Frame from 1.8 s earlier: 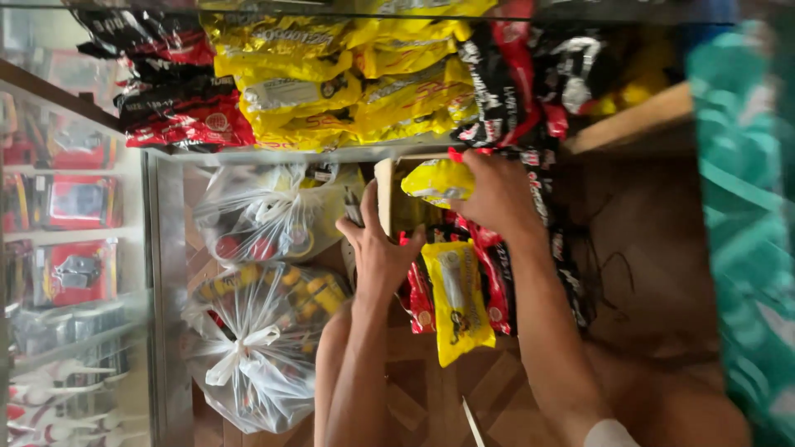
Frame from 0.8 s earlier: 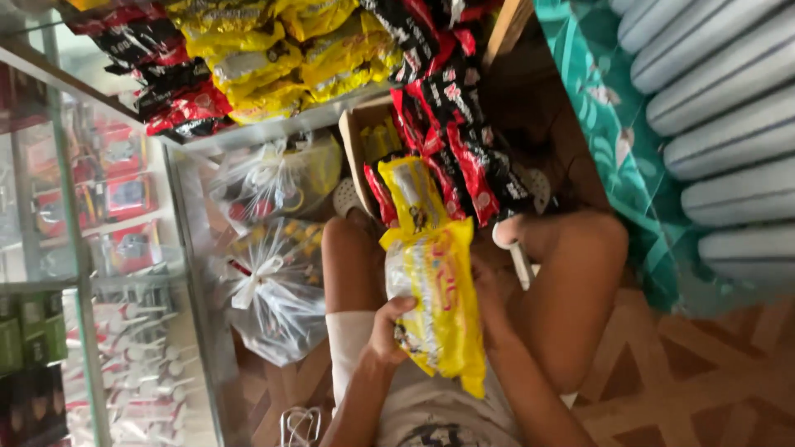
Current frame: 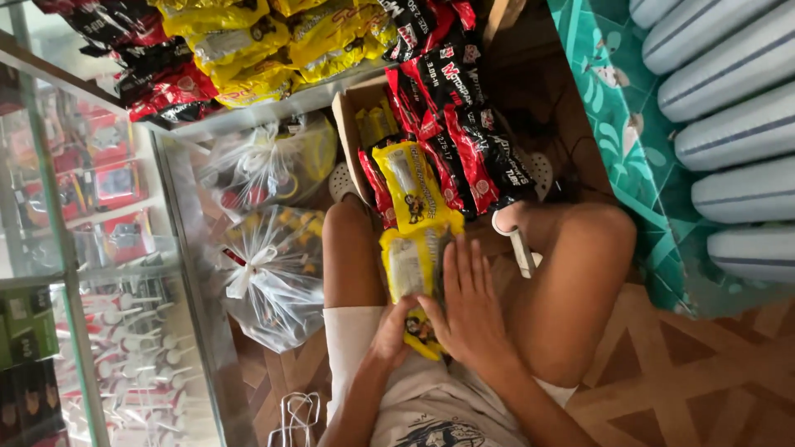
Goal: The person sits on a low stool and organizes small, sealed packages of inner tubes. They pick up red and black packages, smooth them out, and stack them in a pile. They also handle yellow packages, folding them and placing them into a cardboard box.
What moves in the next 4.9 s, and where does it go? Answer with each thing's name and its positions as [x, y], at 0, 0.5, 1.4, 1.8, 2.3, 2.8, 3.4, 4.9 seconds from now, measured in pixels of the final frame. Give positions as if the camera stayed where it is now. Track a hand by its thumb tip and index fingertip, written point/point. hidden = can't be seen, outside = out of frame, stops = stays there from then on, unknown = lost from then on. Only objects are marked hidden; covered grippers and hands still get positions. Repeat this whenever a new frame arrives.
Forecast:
yellow inner tube package: [420, 279] [422, 294] [400, 288] [441, 284] [407, 306] [392, 299] [406, 282] [420, 266]
small dark gray cloth: [445, 248] [424, 263] hidden hidden [426, 272] [431, 257] [434, 302] hidden
left hand: [411, 302]/[425, 296] [415, 297]/[429, 274] [377, 293]/[397, 284] [433, 304]/[362, 245] [392, 305]/[417, 294] [365, 289]/[389, 276] [395, 289]/[406, 261] [394, 264]/[410, 263]
right hand: [420, 298]/[453, 246] [417, 282]/[421, 239] [465, 295]/[454, 273] [458, 316]/[466, 272] [411, 293]/[435, 235] [407, 317]/[430, 257] [415, 389]/[429, 280] [437, 316]/[450, 258]

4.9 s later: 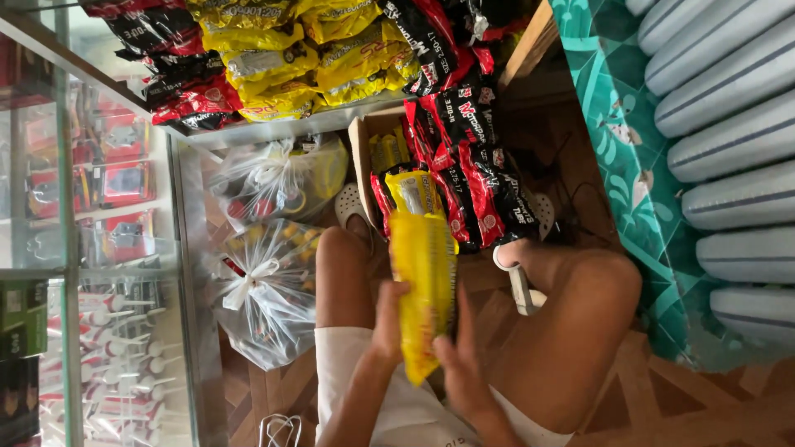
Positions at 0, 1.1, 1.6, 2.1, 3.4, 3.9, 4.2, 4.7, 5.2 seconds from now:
yellow inner tube package: [424, 292] [431, 299] [418, 273] [416, 303] [411, 143] [375, 123] [378, 147] [368, 136] [362, 133]
yellow inner tube package: [416, 195] [416, 195] [416, 195] [416, 195] [416, 195] [416, 195] [416, 195] [416, 195] [407, 213]
small dark gray cloth: hidden [448, 262] [391, 302] hidden hidden hidden hidden hidden hidden
left hand: [399, 288]/[414, 289] [431, 302]/[439, 281] [362, 267]/[397, 257] [419, 294]/[419, 289] [412, 159]/[408, 147] [350, 128]/[347, 115] [349, 127]/[346, 117] [358, 132]/[355, 123] [378, 145]/[372, 140]
right hand: [439, 341]/[454, 287] [442, 292]/[451, 241] [387, 374]/[387, 315] [414, 281]/[422, 231] [400, 176]/[413, 144] [367, 156]/[400, 128] [393, 189]/[406, 174] [378, 157]/[392, 164] [394, 247]/[430, 229]

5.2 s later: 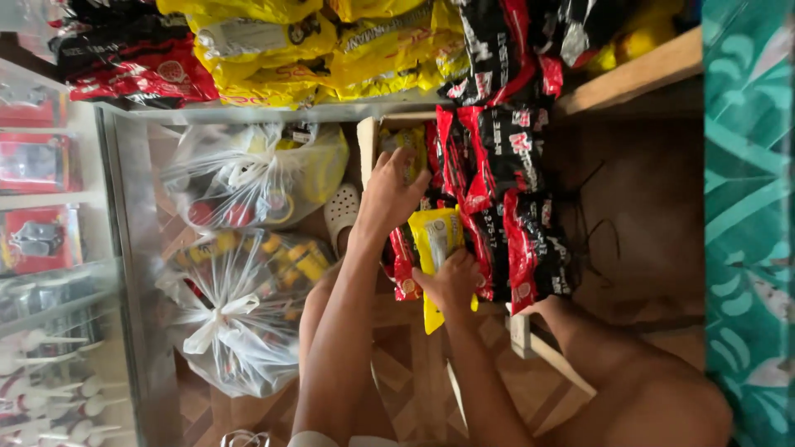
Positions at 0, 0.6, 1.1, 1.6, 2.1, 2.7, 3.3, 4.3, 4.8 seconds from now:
yellow inner tube package: [440, 255] [440, 241] [431, 128] [405, 143] [408, 148] stops
red and black inner tube package: [537, 248] [537, 248] [537, 248] [537, 248] [537, 248] [537, 248] [523, 247] [499, 229] [476, 303]
left hand: [425, 174]/[414, 158] [407, 169]/[394, 153] [394, 165]/[383, 151] [395, 165]/[383, 152] [396, 166]/[382, 155] [396, 172]/[385, 159] [417, 171]/[404, 159] [509, 209]/[474, 181] [486, 266]/[485, 253]
right hand: [410, 271]/[454, 256] [425, 247]/[453, 233] [406, 140]/[448, 129] [403, 176]/[426, 158] [404, 173]/[422, 167] [419, 279]/[427, 273] [500, 255]/[546, 243] [492, 233]/[514, 213] [495, 317]/[522, 273]

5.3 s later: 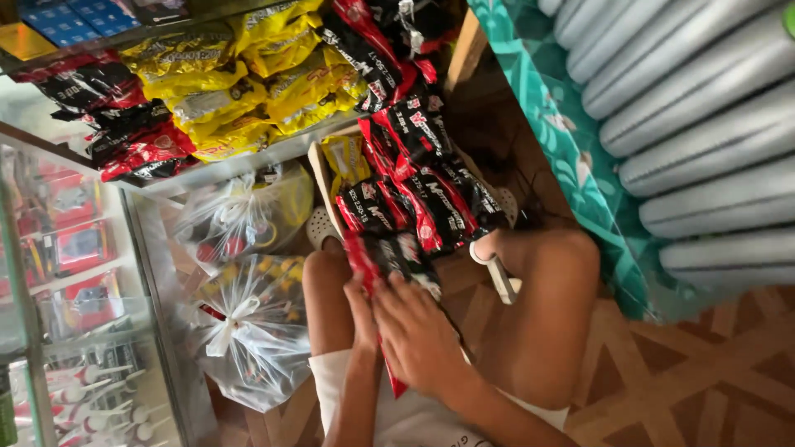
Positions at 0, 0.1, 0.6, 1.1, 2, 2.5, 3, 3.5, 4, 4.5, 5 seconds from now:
red and black inner tube package: [395, 286] [387, 294] [391, 318] [409, 364] [386, 341] [449, 343] [434, 363] [398, 327] [415, 340] [396, 337] [419, 323]
left hand: [356, 278]/[377, 269] [348, 277]/[365, 267] [354, 297]/[376, 282] [404, 354]/[409, 332] [360, 326]/[363, 333] [457, 350]/[416, 281] [415, 348]/[432, 334] [394, 337]/[383, 315] [394, 323]/[413, 317] [381, 325]/[391, 309] [407, 331]/[366, 288]
right hand: [382, 330]/[374, 292] [385, 356]/[377, 321] [450, 338]/[453, 304] [423, 320]/[430, 275] [474, 334]/[462, 312] [462, 334]/[459, 305] [450, 339]/[447, 281] [392, 423]/[372, 380] [442, 343]/[438, 291] [407, 380]/[416, 325] [441, 354]/[437, 312]

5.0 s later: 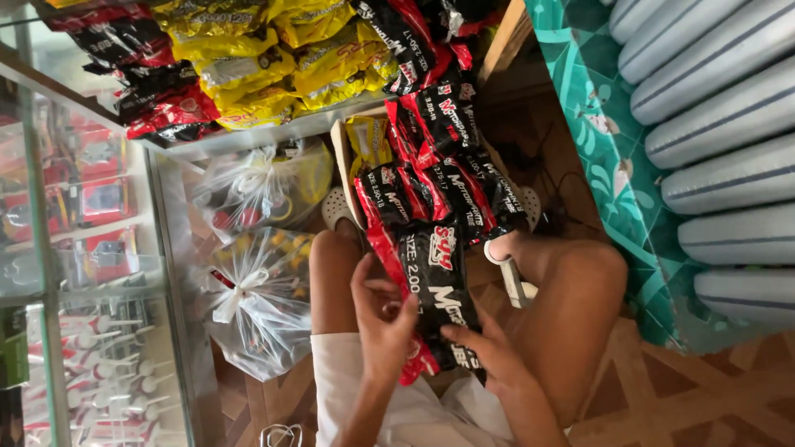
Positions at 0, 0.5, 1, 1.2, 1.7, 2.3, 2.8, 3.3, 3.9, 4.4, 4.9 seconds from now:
red and black inner tube package: [429, 298] [412, 327] [418, 312] [413, 281] [402, 198] [375, 120] [368, 143] stops
red and black inner tube package: [443, 118] [443, 118] [443, 118] [443, 118] [443, 118] [443, 118] [443, 118] [443, 118] [433, 125] [387, 221] [389, 285]
left hand: [416, 305]/[379, 257] [395, 305]/[399, 289] [406, 290]/[406, 271] [424, 278]/[414, 250] [413, 197]/[389, 173] [360, 178]/[355, 175] [368, 180]/[364, 174] [375, 185]/[373, 182] [380, 185]/[381, 182] [390, 230]/[382, 218] [387, 290]/[393, 272]
right hand: [447, 335]/[448, 293] [472, 302]/[480, 256] [465, 299]/[453, 278] [419, 307]/[447, 246] [402, 223]/[430, 190] [370, 141]/[396, 127] [363, 173]/[377, 140] [365, 167]/[375, 149] [421, 142]/[463, 126] [418, 219]/[439, 191] [413, 329]/[408, 288]

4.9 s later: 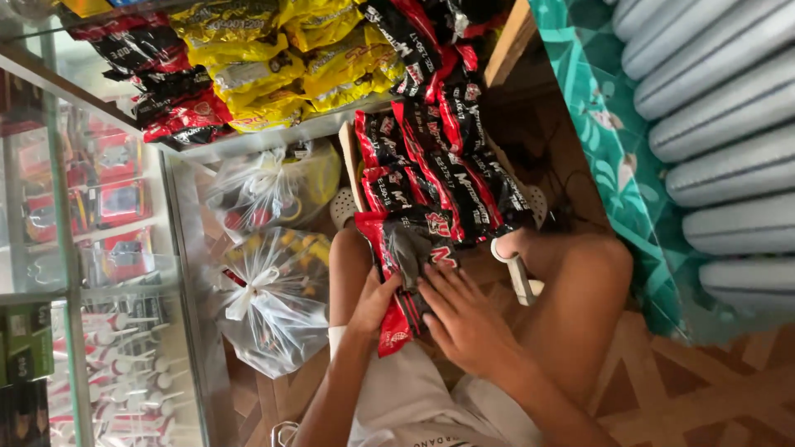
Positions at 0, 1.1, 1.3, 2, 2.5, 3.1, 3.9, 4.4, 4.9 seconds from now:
red and black inner tube package: [404, 273] [425, 289] [426, 298] [416, 281] [405, 279] [421, 297] [420, 298] [423, 285] [423, 297]
small dark gray cloth: [407, 263] hidden hidden hidden hidden hidden hidden [440, 267] [449, 245]
left hand: [401, 280]/[406, 262] [412, 282]/[417, 271] [410, 281]/[414, 270] [380, 264]/[404, 258] [391, 276]/[396, 257] [418, 302]/[425, 285] [419, 304]/[425, 282] [406, 275]/[427, 272] [411, 261]/[419, 266]
right hand: [428, 315]/[422, 275] [399, 296]/[412, 245] [403, 287]/[411, 238] [392, 367]/[394, 307] [418, 370]/[433, 310] [444, 319]/[451, 252] [424, 306]/[446, 253] [417, 345]/[440, 287] [408, 317]/[437, 261]

